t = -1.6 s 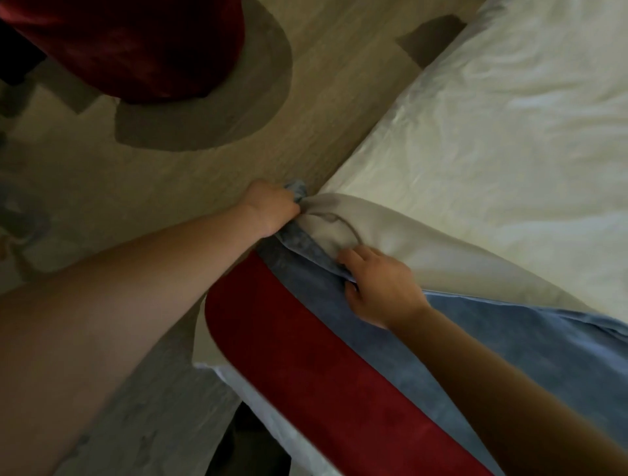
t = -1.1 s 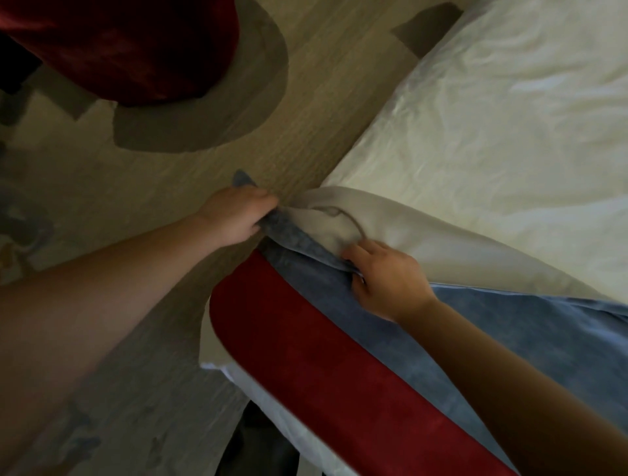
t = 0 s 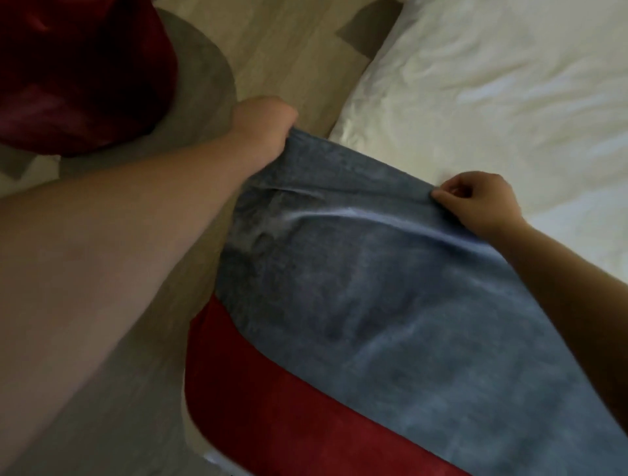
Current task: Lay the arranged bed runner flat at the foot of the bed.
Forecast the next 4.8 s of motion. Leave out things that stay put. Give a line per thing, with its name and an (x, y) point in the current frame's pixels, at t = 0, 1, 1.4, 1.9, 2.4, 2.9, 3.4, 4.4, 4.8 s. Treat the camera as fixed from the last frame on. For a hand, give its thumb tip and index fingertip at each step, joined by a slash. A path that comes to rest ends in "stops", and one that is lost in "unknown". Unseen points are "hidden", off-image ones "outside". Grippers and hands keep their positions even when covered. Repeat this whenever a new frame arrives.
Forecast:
blue-grey and red bed runner: (402, 324) (456, 340) (478, 359) (557, 407) (571, 409) (568, 409) (578, 414) outside outside
left hand: (278, 125)/(278, 129) (426, 160)/(420, 163) (434, 163)/(427, 167) (572, 244)/(563, 243) (617, 249)/(576, 242) outside/(606, 250) outside outside outside
right hand: (431, 192)/(437, 199) (501, 187)/(501, 212) (535, 213)/(531, 218) outside outside outside outside outside outside

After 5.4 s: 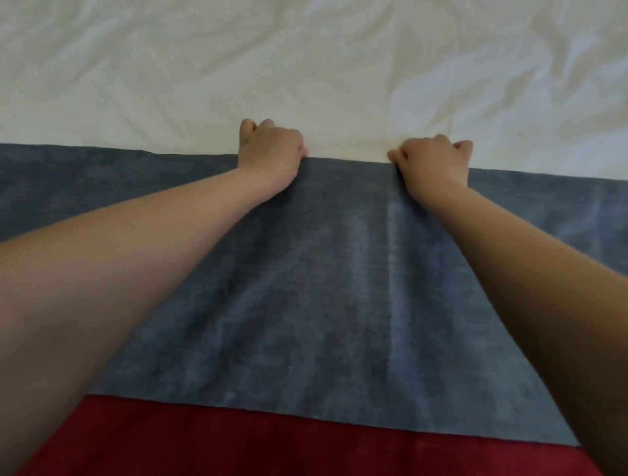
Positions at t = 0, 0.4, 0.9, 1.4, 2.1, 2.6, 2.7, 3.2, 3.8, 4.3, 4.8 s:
blue-grey and red bed runner: (348, 314) (383, 322) (382, 324) (378, 317) (494, 321) (563, 328) (567, 331) (556, 332) (538, 345) (558, 357) (573, 364)
left hand: (295, 140)/(294, 155) (368, 159)/(357, 162) (398, 159)/(382, 165) (418, 162)/(408, 170) (502, 168)/(495, 174) (574, 173)/(557, 179) (566, 171)/(561, 175) (572, 171)/(568, 162) (579, 235)/(562, 232) (592, 292)/(575, 276) (593, 311)/(580, 303)
right hand: (398, 141)/(408, 162) (453, 166)/(465, 172) (498, 163)/(500, 175) (504, 164)/(502, 173) (555, 165)/(560, 177) outside outside outside (611, 232)/(604, 229) (609, 294)/(608, 277) outside/(627, 294)

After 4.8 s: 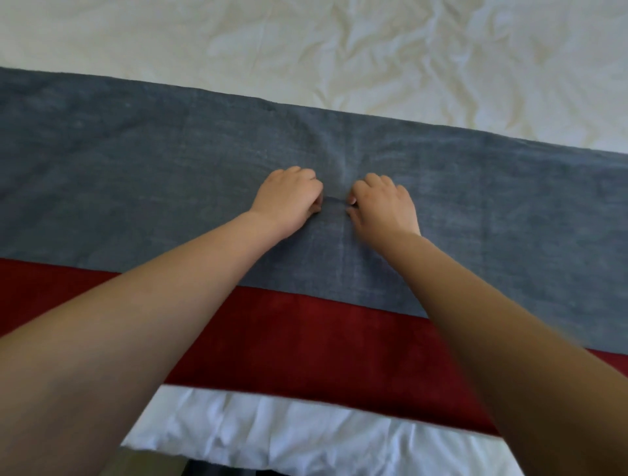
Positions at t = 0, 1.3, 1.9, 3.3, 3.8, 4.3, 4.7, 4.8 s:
blue-grey and red bed runner: (314, 250) (293, 219) (273, 222) (333, 237) (243, 232) (109, 202) (87, 212) (83, 207)
left hand: (319, 202)/(317, 199) (285, 292)/(287, 291) (257, 399)/(258, 403) (364, 419)/(369, 421) (165, 401)/(184, 387) outside outside outside
right hand: (350, 203)/(355, 196) (336, 298)/(338, 290) (321, 403)/(319, 399) (497, 471)/(481, 459) (251, 423)/(256, 407) (10, 363)/(24, 343) outside outside

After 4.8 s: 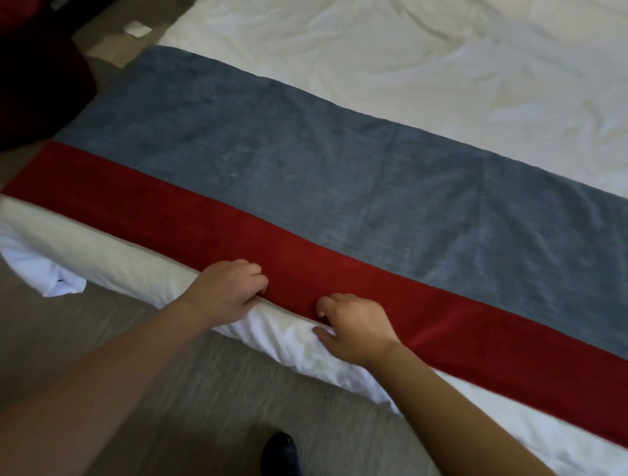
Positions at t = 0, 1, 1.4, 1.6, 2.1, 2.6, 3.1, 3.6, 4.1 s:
blue-grey and red bed runner: (353, 216) (345, 228) (345, 228) (347, 228) (338, 229) (324, 229) (340, 231) (412, 266) (437, 276)
left hand: (255, 299)/(256, 295) (304, 168)/(290, 176) (357, 104)/(353, 113) (361, 110)/(355, 109) (341, 108)/(329, 106) (320, 103)/(318, 103) (337, 92)/(334, 101) (419, 133)/(417, 133) (474, 142)/(468, 145)
right hand: (311, 326)/(318, 311) (368, 163)/(373, 175) (397, 110)/(397, 117) (384, 118)/(391, 124) (396, 118)/(405, 124) (367, 119)/(367, 123) (426, 122)/(427, 133) (478, 139)/(485, 154) (524, 156)/(524, 164)

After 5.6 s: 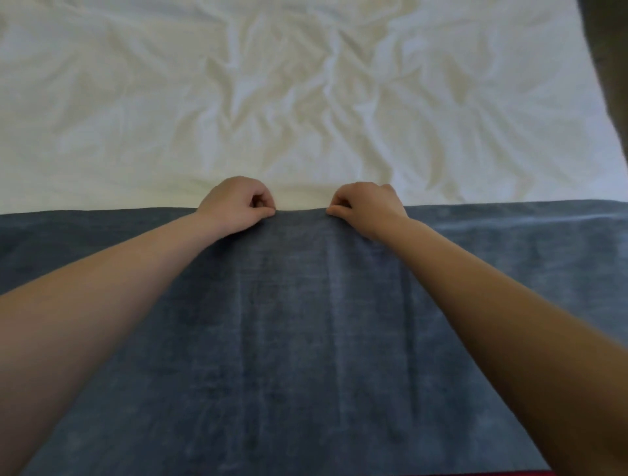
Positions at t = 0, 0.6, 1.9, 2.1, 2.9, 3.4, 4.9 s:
blue-grey and red bed runner: (299, 343) (322, 343) (339, 345) (339, 345) (195, 300) (149, 302) (209, 350)
left hand: (272, 211)/(273, 212) (359, 208)/(355, 210) (453, 197)/(429, 185) (423, 229)/(393, 197) outside outside (92, 213)/(94, 216)
right hand: (329, 201)/(334, 208) (424, 198)/(428, 207) (518, 196)/(522, 181) (459, 239)/(461, 214) outside outside (186, 204)/(196, 212)

